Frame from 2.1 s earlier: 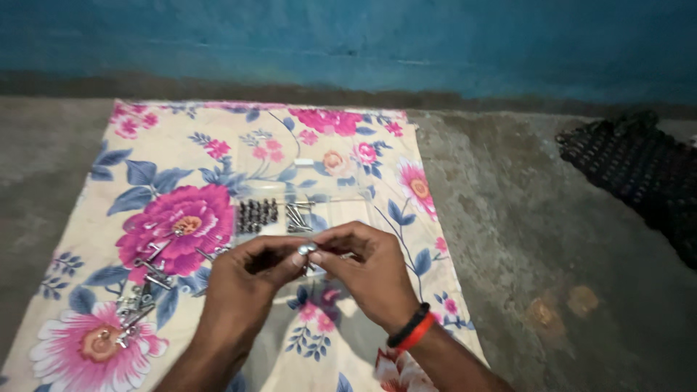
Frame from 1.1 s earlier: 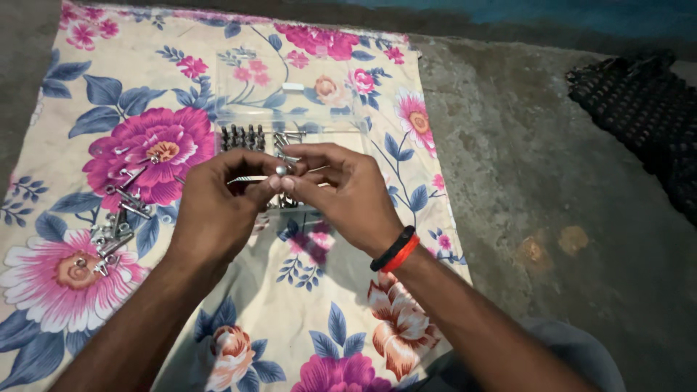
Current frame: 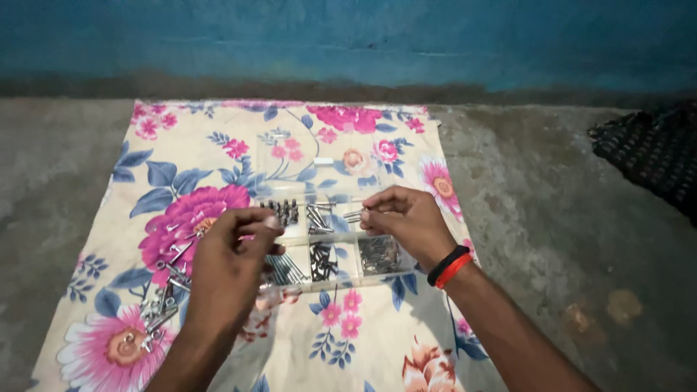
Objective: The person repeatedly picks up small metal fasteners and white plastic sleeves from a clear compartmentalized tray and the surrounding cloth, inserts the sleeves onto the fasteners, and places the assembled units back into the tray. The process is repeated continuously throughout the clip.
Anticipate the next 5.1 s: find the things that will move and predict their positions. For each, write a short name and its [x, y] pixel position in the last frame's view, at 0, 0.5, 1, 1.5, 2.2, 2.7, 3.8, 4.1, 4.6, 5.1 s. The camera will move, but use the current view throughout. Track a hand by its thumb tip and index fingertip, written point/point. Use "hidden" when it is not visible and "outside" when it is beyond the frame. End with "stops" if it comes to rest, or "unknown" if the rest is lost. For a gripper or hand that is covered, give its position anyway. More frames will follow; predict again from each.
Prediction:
silver round-head screw: [353, 213] [329, 205] hidden hidden [358, 217] [350, 216] hidden hidden hidden hidden
left hand: [274, 223]/[272, 216] [264, 224]/[268, 220] [296, 347]/[285, 346] [305, 353]/[294, 350] [304, 358]/[294, 353] outside/[315, 388] [279, 222]/[267, 199] [262, 213]/[239, 195] [183, 222]/[168, 203] [176, 271]/[158, 261]
right hand: [366, 214]/[365, 206] [344, 224]/[341, 209] [371, 215]/[359, 207] [373, 211]/[362, 205] [370, 211]/[361, 210] [371, 222]/[363, 218] [344, 245]/[331, 225] [339, 237]/[332, 220] [340, 246]/[333, 213] [336, 254]/[327, 215]

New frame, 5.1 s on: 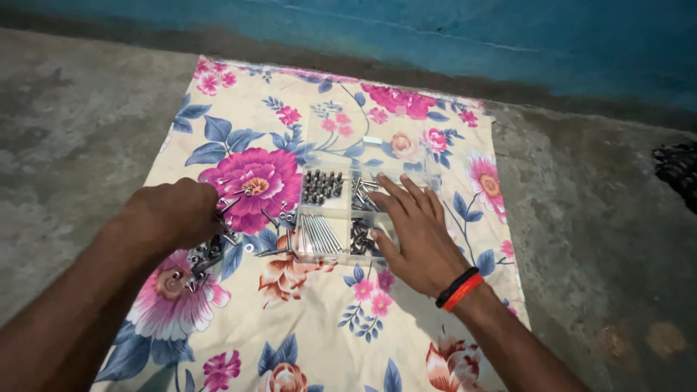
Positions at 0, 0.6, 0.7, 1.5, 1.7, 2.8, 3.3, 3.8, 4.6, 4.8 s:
silver flat-head screw: [272, 253] [272, 253] hidden hidden hidden [329, 218] [348, 212] [335, 215] stops
left hand: [219, 228]/[203, 216] [253, 222]/[238, 219] [285, 219]/[270, 218] [285, 267]/[280, 228] [287, 265]/[282, 229] [334, 207]/[339, 205] [344, 223]/[342, 208] [342, 224]/[345, 211] [343, 226]/[338, 218] [338, 219]/[344, 207]
right hand: [376, 236]/[373, 196] [361, 214]/[352, 195] [347, 218]/[329, 207] [379, 213]/[373, 195] [362, 222]/[354, 212] [352, 229]/[347, 220] [372, 214]/[366, 207] [355, 226]/[348, 219] [355, 224]/[349, 215] [357, 223]/[354, 214]

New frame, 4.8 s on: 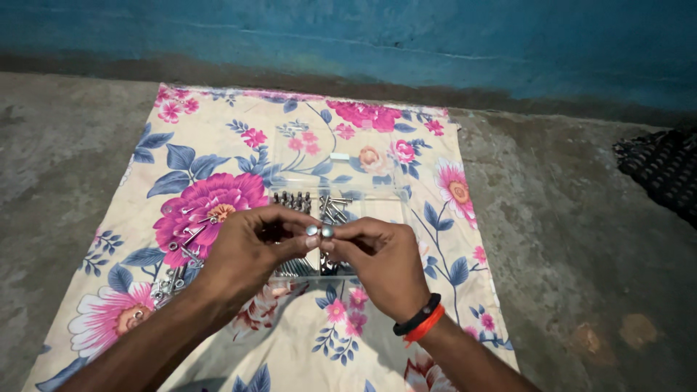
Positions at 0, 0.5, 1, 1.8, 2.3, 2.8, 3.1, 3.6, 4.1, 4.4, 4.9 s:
silver flat-head screw: [328, 232] [329, 228] [342, 228] [334, 227] [342, 229] [344, 230] [345, 231] [344, 231] [345, 228] [336, 233] [331, 225]
silver flat-head screw: [311, 231] [319, 237] [310, 223] [313, 227] [311, 226] [311, 230] [312, 231] [311, 233] [313, 236] [295, 236] [314, 235]
left hand: [312, 242]/[318, 229] [309, 233]/[326, 219] [297, 224]/[306, 213] [302, 233]/[306, 226] [303, 237]/[315, 225] [308, 242]/[316, 231] [305, 243]/[316, 232] [305, 244]/[316, 233] [313, 248]/[320, 239] [313, 248]/[311, 237] [316, 250]/[318, 235]
right hand: [332, 244]/[329, 235] [333, 241]/[333, 218] [343, 234]/[350, 223] [341, 235]/[345, 223] [340, 237]/[345, 225] [342, 238]/[346, 222] [341, 238]/[346, 223] [341, 239]/[343, 227] [342, 233]/[343, 224] [336, 243]/[333, 228] [334, 241]/[330, 219]

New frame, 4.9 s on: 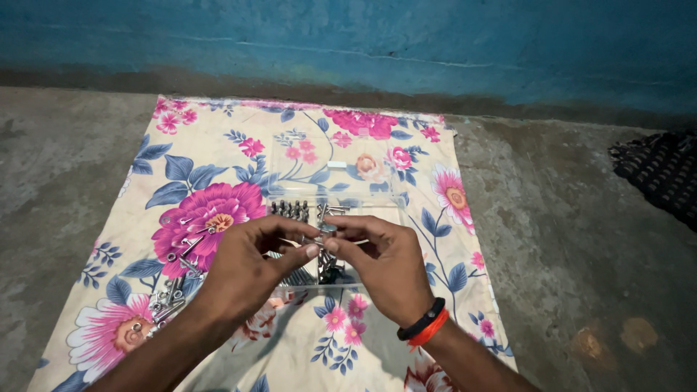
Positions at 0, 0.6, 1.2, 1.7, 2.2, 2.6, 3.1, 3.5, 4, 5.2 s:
silver flat-head screw: [328, 230] [325, 233] [346, 222] [364, 222] hidden hidden hidden hidden hidden hidden
left hand: [313, 255]/[315, 240] [313, 251]/[315, 249] [315, 259]/[324, 216] [287, 233]/[297, 221] [278, 235]/[266, 210] [287, 254]/[257, 228] [273, 265]/[263, 221] [275, 260]/[273, 238] [187, 247]/[175, 237] [240, 224]/[233, 218]
right hand: [331, 246]/[326, 224] [331, 248]/[328, 235] [355, 236]/[352, 222] [366, 228]/[364, 218] [381, 257]/[342, 222] [385, 260]/[351, 217] [385, 259]/[345, 218] [377, 244]/[362, 217] [371, 239]/[360, 217] [362, 242]/[347, 226]

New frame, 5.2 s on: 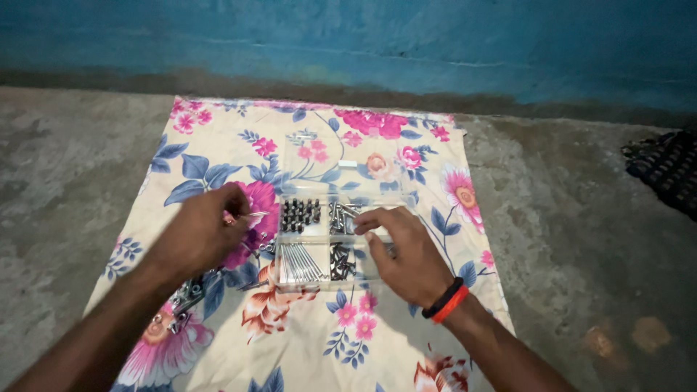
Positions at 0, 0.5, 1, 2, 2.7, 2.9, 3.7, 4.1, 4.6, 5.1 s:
long silver bolt: [251, 216] [329, 237] [345, 232] [377, 221] [336, 239] [336, 239] [334, 240] [334, 246] [339, 234] [357, 224]
long silver bolt: hidden hidden hidden hidden [325, 240] [325, 238] [329, 240] [329, 246] [330, 237] [323, 225]
left hand: [252, 219]/[245, 214] [328, 249]/[326, 235] [337, 242]/[343, 229] [237, 243]/[230, 237] [324, 252]/[321, 245] [324, 253]/[320, 246] [321, 240]/[324, 241] [321, 239]/[327, 243] [319, 238]/[326, 237] [308, 230]/[313, 222]
right hand: [371, 237]/[357, 221] [336, 253]/[337, 238] [355, 242]/[352, 229] [367, 227]/[362, 208] [340, 250]/[335, 239] [340, 250]/[331, 236] [342, 244]/[335, 234] [344, 247]/[336, 237] [349, 243]/[339, 219] [367, 223]/[367, 220]

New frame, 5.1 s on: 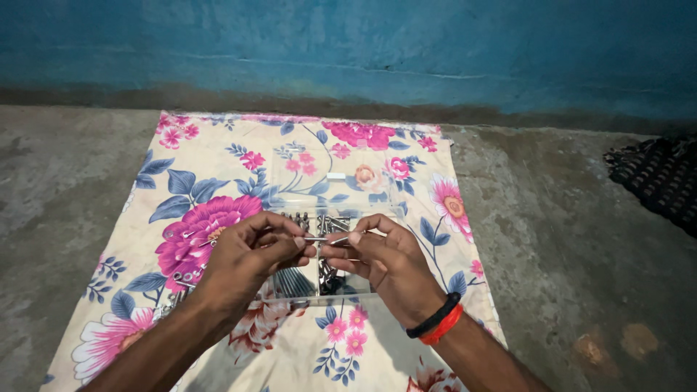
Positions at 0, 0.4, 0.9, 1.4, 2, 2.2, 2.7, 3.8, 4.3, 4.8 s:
long silver bolt: [345, 237] [346, 231] [344, 233] [339, 237] [338, 239] [338, 240] [343, 239] [324, 259] [356, 229] hidden
long silver bolt: [311, 240] [320, 238] [322, 241] [320, 248] [322, 257] [320, 259] [316, 252] [310, 258] [291, 252] hidden
left hand: [297, 244]/[301, 236] [304, 253]/[305, 245] [307, 257]/[308, 251] [313, 264]/[311, 255] [316, 267]/[313, 260] [315, 267]/[313, 264] [307, 263]/[305, 259] [327, 266]/[314, 253] [316, 259]/[309, 248] [209, 243]/[193, 239]
right hand: [355, 236]/[355, 233] [359, 228]/[360, 225] [360, 227]/[359, 226] [358, 229]/[356, 227] [354, 230]/[352, 228] [354, 230]/[354, 229] [354, 232]/[355, 230] [338, 266]/[324, 256] [365, 240]/[360, 226] [367, 238]/[354, 226]

